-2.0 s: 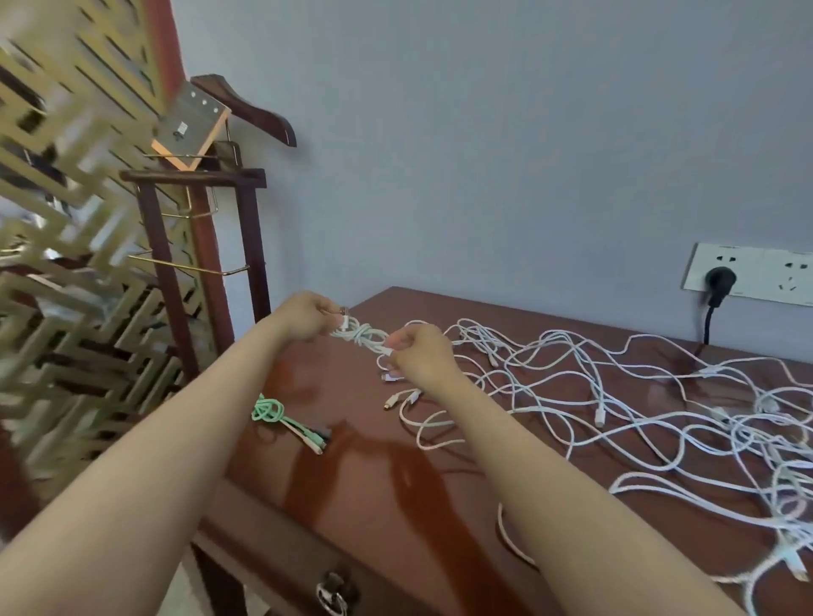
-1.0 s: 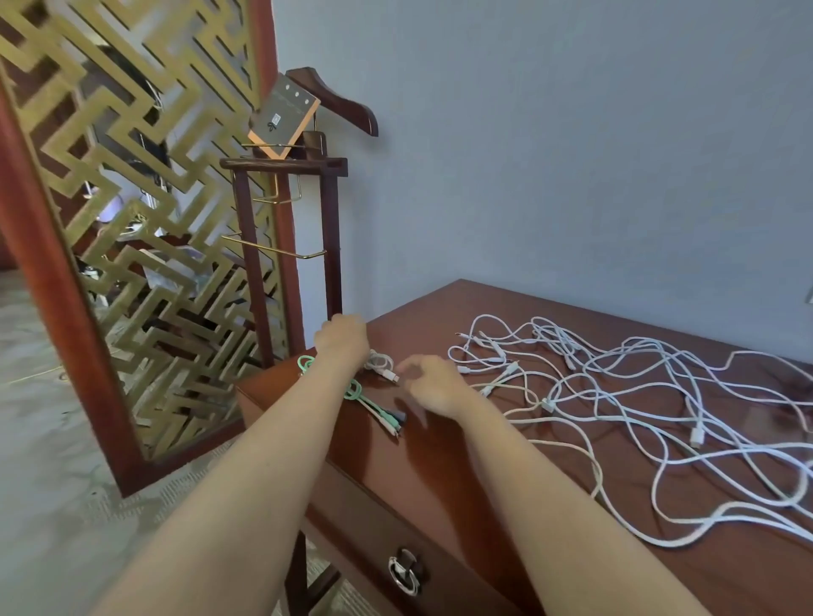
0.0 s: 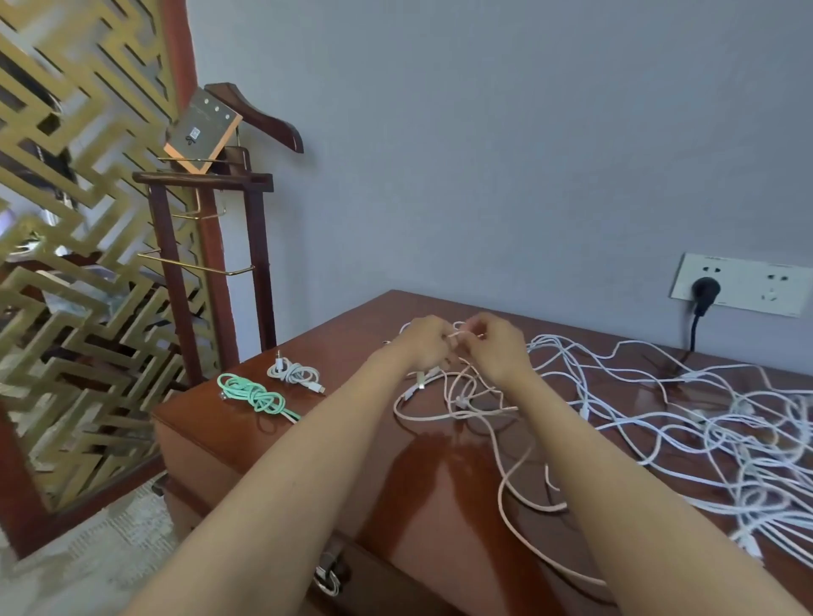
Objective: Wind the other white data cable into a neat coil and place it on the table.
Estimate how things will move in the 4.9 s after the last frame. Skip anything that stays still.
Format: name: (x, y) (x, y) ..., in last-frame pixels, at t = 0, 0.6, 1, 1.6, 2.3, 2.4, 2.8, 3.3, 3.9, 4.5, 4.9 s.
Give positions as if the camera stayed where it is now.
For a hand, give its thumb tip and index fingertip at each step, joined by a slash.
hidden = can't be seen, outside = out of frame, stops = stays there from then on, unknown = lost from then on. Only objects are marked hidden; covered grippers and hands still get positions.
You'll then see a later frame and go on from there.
off-white data cable: (455, 362) (631, 351) (787, 399) outside outside outside (803, 460) (785, 433) (781, 417) (769, 405) (740, 421)
left hand: (454, 335)/(455, 353) (591, 307)/(605, 302) (730, 372)/(789, 360) (696, 396)/(716, 377) (759, 414)/(791, 441) (780, 421)/(796, 457) (767, 424)/(790, 453) (734, 390)/(762, 427) (740, 405)/(739, 396) (725, 399)/(740, 407) (691, 389)/(719, 399)
right hand: (462, 332)/(460, 332) (604, 339)/(619, 358) (732, 374)/(760, 395) (764, 434)/(792, 440) (784, 390)/(783, 412) (780, 396)/(780, 420) (785, 400)/(793, 403) (773, 414)/(774, 424) (758, 419)/(759, 451) (729, 430)/(715, 449) (716, 422)/(720, 454)

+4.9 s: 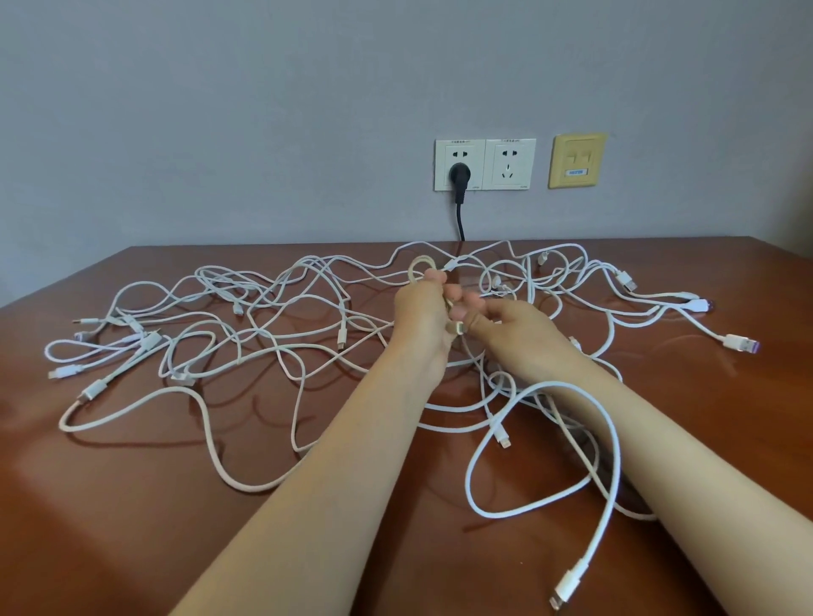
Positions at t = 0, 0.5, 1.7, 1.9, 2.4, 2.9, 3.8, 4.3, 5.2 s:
off-white data cable: (440, 292) (411, 321) (485, 317) (474, 298) (457, 269) (480, 277) (403, 308) (395, 311) (484, 303)
left hand: (429, 273)/(450, 275) (391, 283)/(406, 280) (508, 315)/(512, 334) (479, 293)/(497, 304) (447, 262)/(468, 281) (491, 274)/(491, 298) (384, 275)/(385, 266) (383, 251)/(397, 268) (512, 272)/(498, 328)
right hand: (449, 301)/(463, 332) (443, 328)/(465, 354) (482, 285)/(507, 295) (482, 286)/(503, 295) (474, 289)/(477, 321) (485, 312)/(495, 344) (457, 307)/(469, 325) (465, 303)/(462, 312) (484, 294)/(508, 298)

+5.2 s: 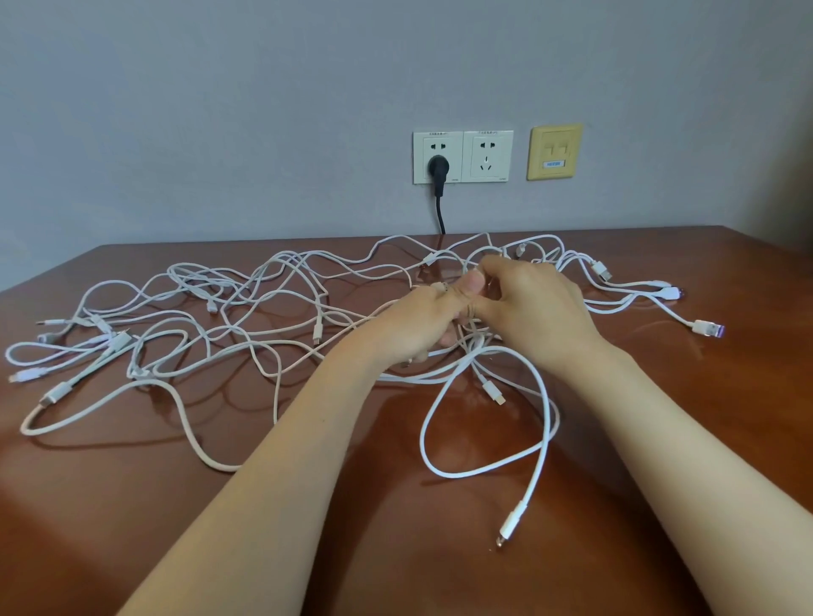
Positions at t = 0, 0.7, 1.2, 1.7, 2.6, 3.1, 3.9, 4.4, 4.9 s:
off-white data cable: (457, 295) (443, 280) (440, 298) (435, 304) (456, 297) (414, 250) (386, 243) (460, 252) (386, 243)
left hand: (483, 263)/(474, 320) (477, 284)/(465, 305) (478, 304)/(455, 323) (455, 277)/(457, 321) (488, 298)/(469, 324) (421, 236)/(431, 261) (388, 227)/(409, 251) (476, 249)/(475, 268) (389, 231)/(410, 246)
right hand: (456, 286)/(480, 289) (473, 282)/(475, 261) (473, 297)/(451, 296) (460, 289)/(456, 264) (473, 274)/(482, 275) (481, 255)/(480, 271) (467, 256)/(468, 272) (465, 277)/(474, 306) (456, 281)/(475, 308)

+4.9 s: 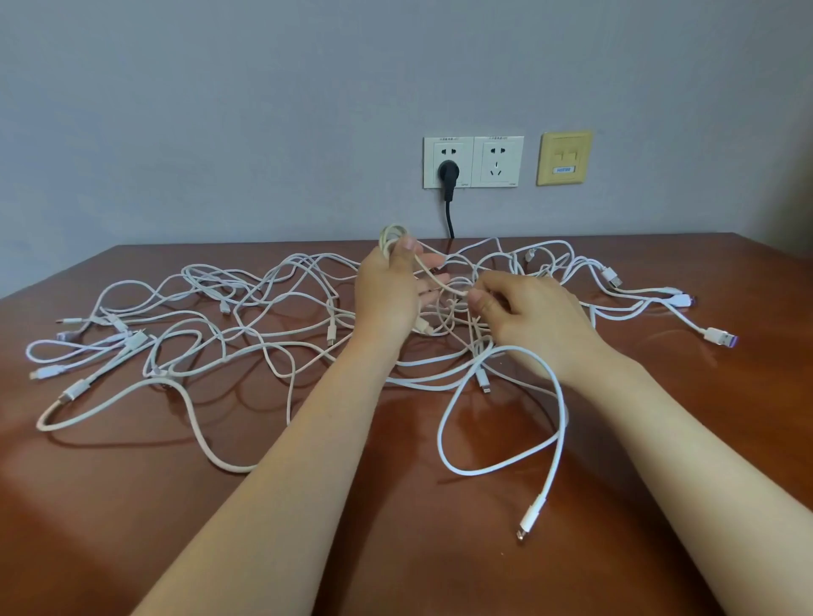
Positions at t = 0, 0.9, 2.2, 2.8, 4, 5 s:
off-white data cable: (399, 248) (455, 248) (456, 321) (463, 322) (450, 266) (475, 277)
left hand: (402, 235)/(422, 251) (474, 243)/(488, 257) (462, 256)/(487, 295) (503, 316)/(494, 331) (459, 254)/(466, 288) (480, 273)/(472, 253)
right hand: (468, 285)/(487, 312) (458, 278)/(455, 312) (447, 298)/(460, 299) (468, 293)/(481, 289) (494, 266)/(479, 283) (477, 251)/(467, 263)

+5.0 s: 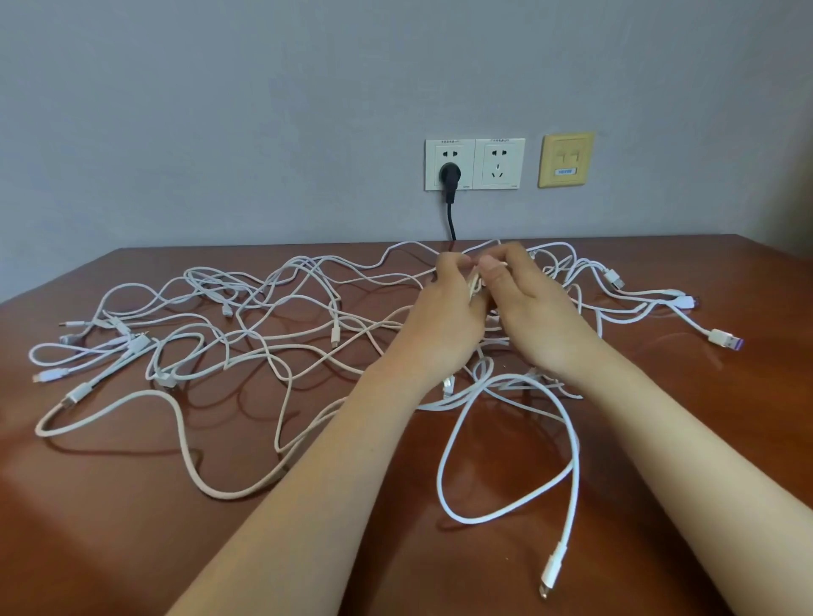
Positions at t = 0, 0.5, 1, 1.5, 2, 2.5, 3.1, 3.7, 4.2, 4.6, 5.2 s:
off-white data cable: (478, 279) (496, 304) (498, 315) (496, 296) (522, 319) (458, 269) (500, 327) (479, 253) (461, 286) (509, 311) (473, 258)
left hand: (483, 276)/(474, 255) (545, 350)/(525, 281) (515, 321)/(518, 338) (474, 311)/(467, 332) (497, 336)/(494, 353) (443, 273)/(445, 280) (486, 333)/(490, 318) (463, 260)/(462, 253) (456, 283)/(463, 274) (488, 305)/(497, 301) (461, 279)/(472, 269)
right hand: (480, 253)/(470, 266) (507, 260)/(531, 292) (514, 251)/(543, 294) (523, 258)/(518, 270) (491, 277)/(490, 283) (459, 291)/(466, 318) (474, 291)/(486, 292) (480, 268)/(490, 306) (464, 277)/(465, 273) (490, 285)/(510, 280) (482, 275)/(480, 272)

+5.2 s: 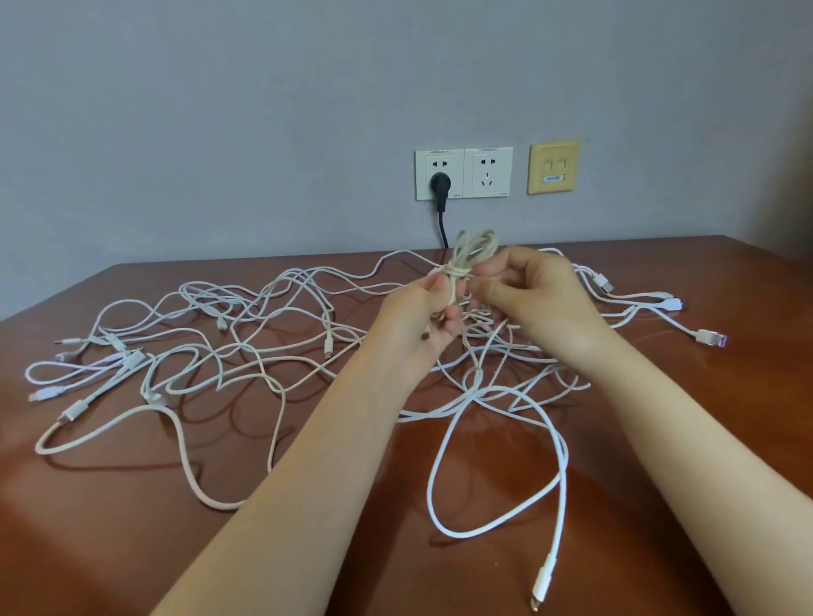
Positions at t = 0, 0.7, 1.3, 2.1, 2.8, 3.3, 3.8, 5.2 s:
off-white data cable: (460, 268) (465, 276) (458, 257) (458, 269) (468, 286) (477, 288) (486, 317) (468, 306)
left hand: (449, 289)/(459, 279) (459, 307)/(486, 307) (477, 250)/(484, 257) unknown
right hand: (468, 285)/(466, 281) (483, 300)/(476, 281) (474, 282)/(471, 272) (468, 249)/(475, 265) (460, 277)/(482, 293) (470, 282)/(474, 293) (478, 297)/(473, 290) (467, 288)/(457, 276)

